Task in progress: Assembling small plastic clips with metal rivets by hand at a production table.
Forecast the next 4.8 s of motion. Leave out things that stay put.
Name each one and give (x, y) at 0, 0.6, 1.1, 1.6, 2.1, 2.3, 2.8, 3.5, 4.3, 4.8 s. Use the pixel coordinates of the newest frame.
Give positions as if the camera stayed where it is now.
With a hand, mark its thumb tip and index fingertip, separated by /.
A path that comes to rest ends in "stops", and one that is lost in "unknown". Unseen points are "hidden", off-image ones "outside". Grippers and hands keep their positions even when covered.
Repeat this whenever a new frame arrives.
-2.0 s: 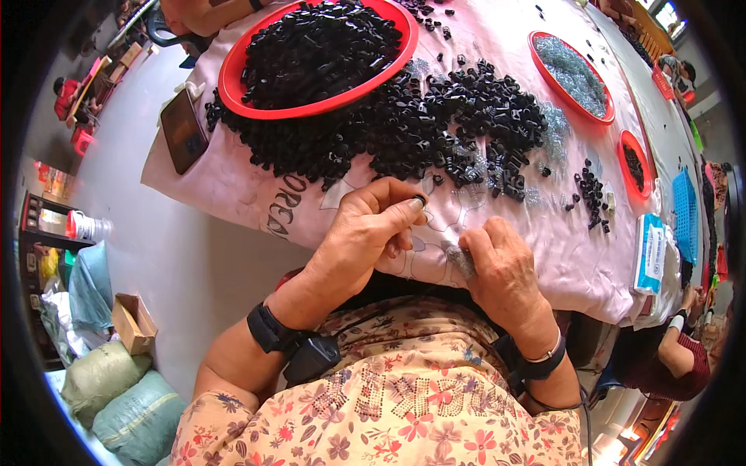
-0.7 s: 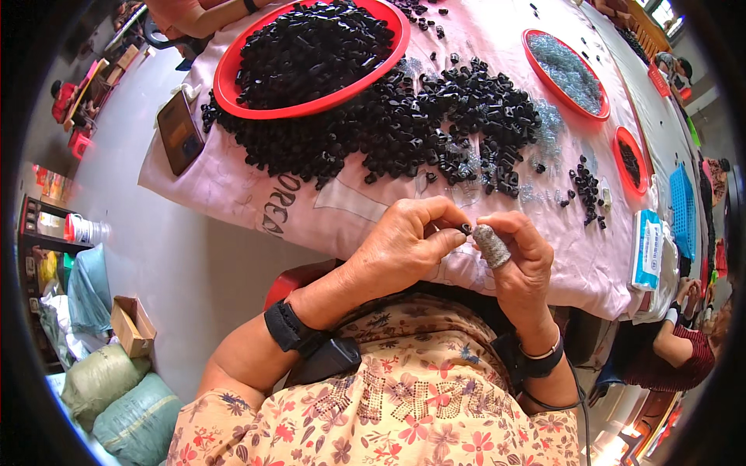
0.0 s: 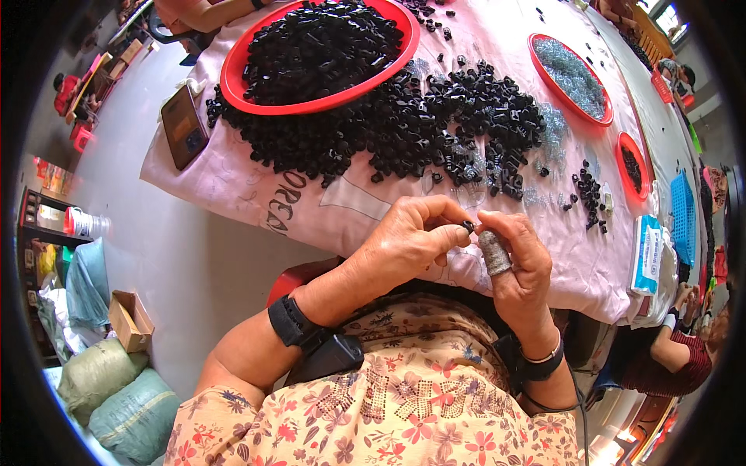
black plastic clip shell: (467, 226) (467, 228) (466, 227) (465, 227) (465, 227) (464, 228) (466, 231) (448, 200) (420, 174) (457, 226)
left hand: (470, 233)/(476, 232) (468, 234)/(474, 230) (466, 233)/(472, 231) (466, 233)/(472, 231) (464, 232)/(473, 229) (463, 234)/(472, 230) (463, 238)/(471, 234) (448, 205)/(456, 205) (417, 177)/(424, 176) (459, 232)/(464, 230)
right hand: (488, 246)/(483, 216) (491, 252)/(477, 219) (494, 256)/(479, 220) (492, 253)/(480, 221) (489, 249)/(476, 219) (489, 253)/(477, 220) (488, 250)/(478, 224) (486, 238)/(481, 215) (482, 237)/(480, 222) (532, 225)/(528, 202)

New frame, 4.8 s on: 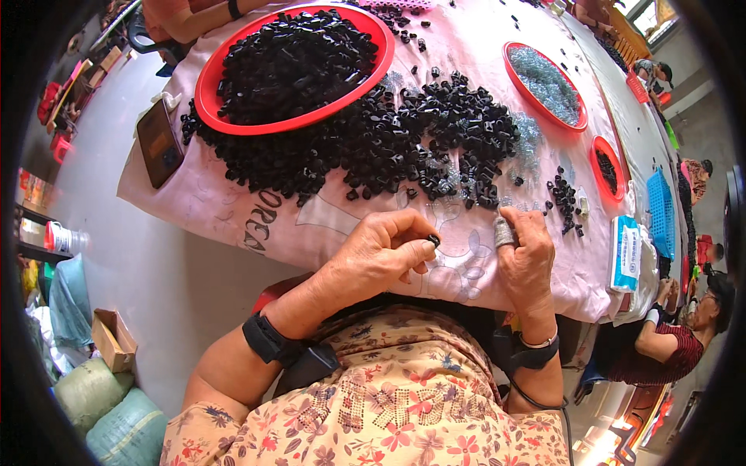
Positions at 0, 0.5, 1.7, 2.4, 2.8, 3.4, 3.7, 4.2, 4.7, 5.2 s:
right hand: (507, 234)/(503, 212) (474, 230)/(464, 202) (490, 240)/(482, 215) (483, 247)/(472, 220) (485, 248)/(476, 220) (470, 217)/(461, 192) (458, 196)/(457, 179) (450, 190)/(454, 175) (447, 186)/(452, 171) (469, 241)/(471, 223)

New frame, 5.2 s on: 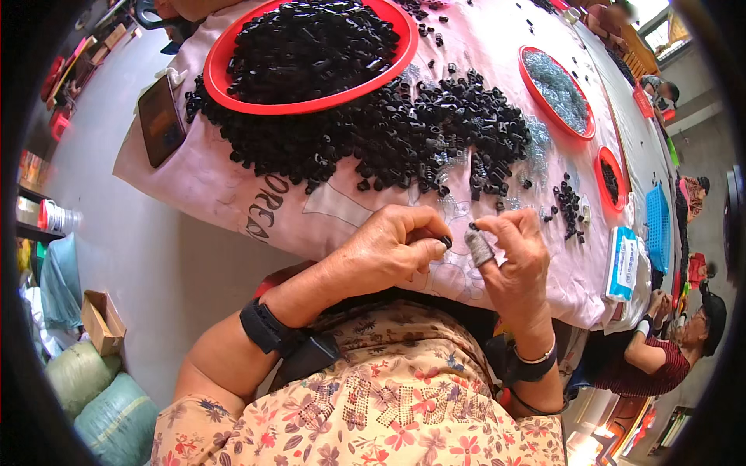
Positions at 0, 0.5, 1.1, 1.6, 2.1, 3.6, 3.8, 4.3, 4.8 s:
black plastic clip shell: (445, 242) (444, 238) (444, 238) (450, 247) (451, 250) (456, 253) stops
small black plastic insert: (473, 226) (471, 239) (471, 237) (468, 244) (461, 247) (462, 252) (461, 253) hidden hidden
left hand: (445, 250)/(450, 245) (445, 244)/(448, 242) (444, 244)/(449, 241) (448, 252)/(456, 250) (449, 257)/(457, 250) (455, 261)/(460, 260) (453, 259)/(459, 256) (448, 259)/(450, 261) (455, 261)/(459, 263)
right hand: (478, 240)/(482, 222) (481, 256)/(485, 235) (475, 255)/(479, 239) (469, 257)/(474, 241) (467, 260)/(468, 241) (479, 271)/(471, 247) (475, 277)/(466, 246) (462, 281)/(464, 245) (455, 279)/(470, 240)

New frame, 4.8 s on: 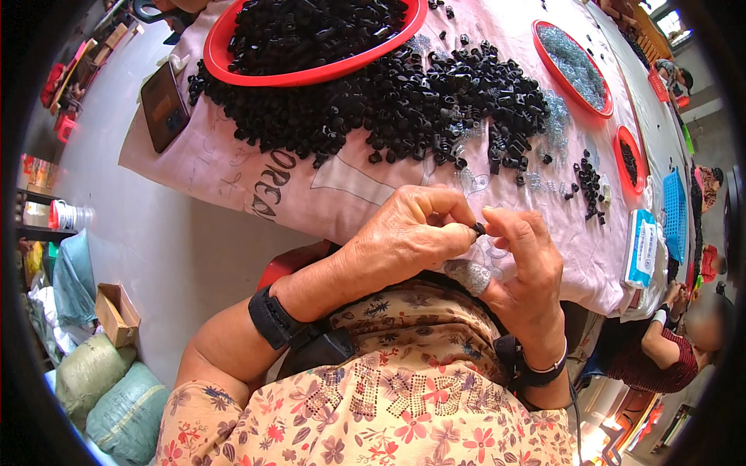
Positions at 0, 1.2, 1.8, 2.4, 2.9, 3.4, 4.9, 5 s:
black plastic clip shell: (478, 230) (479, 237) (478, 238) (478, 238) (479, 242) (486, 237) (465, 188) (461, 178)
left hand: (472, 237)/(476, 239) (480, 245)/(476, 257) (476, 240)/(467, 258) (476, 238)/(469, 258) (480, 234)/(467, 261) (481, 238)/(478, 254) (457, 195)/(455, 206) (453, 186)/(448, 194)
right hand: (472, 258)/(488, 214) (475, 255)/(485, 227) (480, 253)/(485, 234) (476, 252)/(488, 241) (470, 251)/(486, 246) (460, 254)/(484, 229) (472, 248)/(477, 217) (474, 249)/(477, 222)

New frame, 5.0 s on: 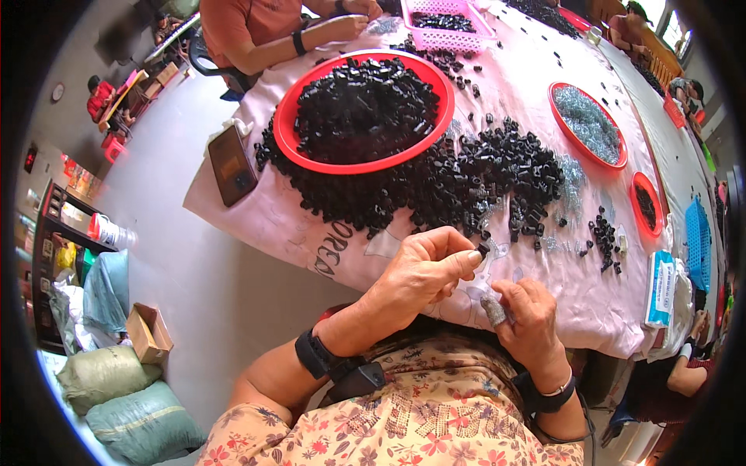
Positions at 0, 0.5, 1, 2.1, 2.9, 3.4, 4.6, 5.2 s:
black plastic clip shell: hidden hidden hidden hidden (481, 258) (480, 270) (488, 280) (489, 279)
left hand: (475, 256)/(473, 263) (337, 92)/(331, 91) (483, 266)/(486, 267) (462, 246)/(468, 249) (472, 253)/(477, 253) (476, 261)/(485, 258) (484, 281)/(495, 258) (485, 282)/(492, 274)
right hand: (497, 307)/(498, 284) (495, 309)/(495, 292) (495, 315)/(494, 295) (481, 244)/(480, 216) (485, 273)/(487, 248) (496, 294)/(503, 270) (489, 299)/(492, 282) (495, 297)/(497, 279)

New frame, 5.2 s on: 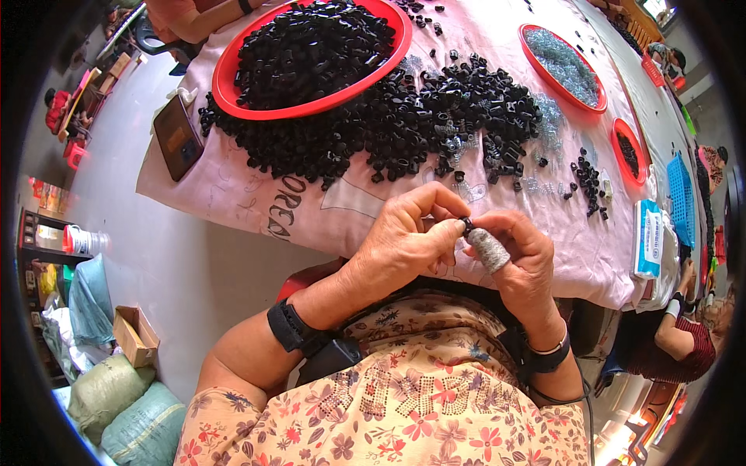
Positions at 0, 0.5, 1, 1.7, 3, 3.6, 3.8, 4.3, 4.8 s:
black plastic clip shell: (466, 225) (469, 230) (470, 237) (443, 195) (442, 191) (457, 214) (464, 224) (466, 227) (468, 231)
left hand: (463, 229)/(469, 219) (465, 234)/(471, 225) (466, 242)/(474, 233) (438, 197)/(438, 194) (437, 193)/(438, 190) (452, 217)/(455, 214) (460, 225)/(464, 221) (463, 229)/(467, 227) (468, 236)/(472, 232)
right hand: (475, 245)/(475, 224) (490, 238)/(487, 221) (505, 234)/(504, 216) (492, 223)/(484, 190) (495, 232)/(492, 213) (508, 235)/(497, 214) (504, 239)/(493, 214) (490, 234)/(493, 221) (486, 239)/(486, 229)

